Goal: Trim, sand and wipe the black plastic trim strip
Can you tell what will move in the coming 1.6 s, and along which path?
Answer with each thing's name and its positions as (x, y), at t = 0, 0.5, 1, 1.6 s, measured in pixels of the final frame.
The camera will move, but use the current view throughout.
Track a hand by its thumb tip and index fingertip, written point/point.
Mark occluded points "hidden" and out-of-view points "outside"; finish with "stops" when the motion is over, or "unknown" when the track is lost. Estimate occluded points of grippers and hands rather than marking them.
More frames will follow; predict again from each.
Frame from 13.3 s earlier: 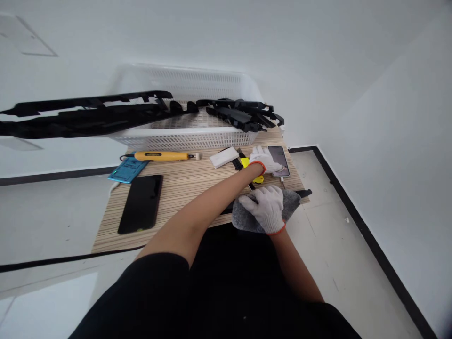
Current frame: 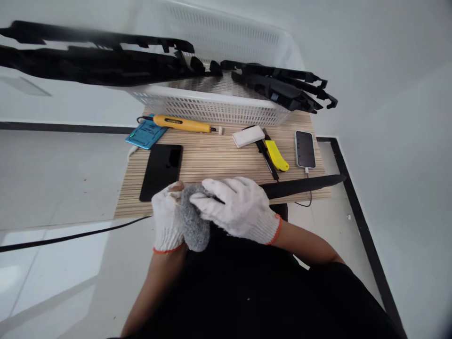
long black plastic trim strip: (266, 191) (268, 194) (258, 197) (248, 199)
gray wiping cloth: (195, 217) (201, 215) (223, 209) (290, 198)
right hand: (200, 214)/(193, 195) (201, 211)/(197, 196) (232, 206)/(228, 193) (302, 190)/(299, 179)

